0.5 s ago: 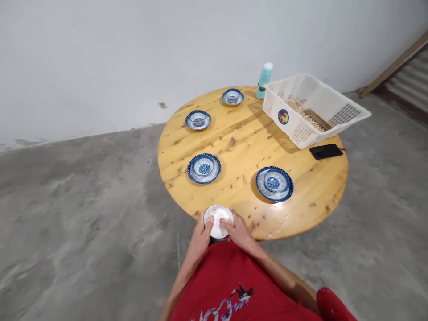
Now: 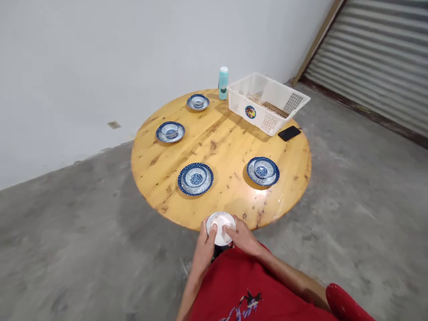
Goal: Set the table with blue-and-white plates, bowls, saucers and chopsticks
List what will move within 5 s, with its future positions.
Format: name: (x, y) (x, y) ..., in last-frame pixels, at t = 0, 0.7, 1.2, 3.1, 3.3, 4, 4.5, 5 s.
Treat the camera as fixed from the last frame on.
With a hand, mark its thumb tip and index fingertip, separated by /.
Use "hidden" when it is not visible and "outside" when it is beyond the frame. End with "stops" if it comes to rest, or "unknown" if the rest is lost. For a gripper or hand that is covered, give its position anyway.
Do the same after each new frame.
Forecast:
stack of small white saucers: (221, 228) (225, 174) (218, 144) (215, 132) stops
small white saucer: (221, 226) (225, 174) (218, 144) (216, 126) (219, 121) (290, 154) (278, 158) (278, 159)
left hand: (215, 223)/(215, 219) (223, 170)/(220, 168) (216, 141)/(217, 142) (212, 123)/(210, 122) (214, 118)/(212, 118) (194, 140)/(193, 141) (182, 163)/(181, 164) (184, 168)/(184, 167)
right hand: (223, 227)/(224, 224) (227, 174)/(227, 175) (220, 147)/(220, 146) (224, 126)/(224, 126) (227, 121)/(225, 123) (297, 155)/(294, 158) (287, 161)/(284, 161) (287, 160)/(284, 160)

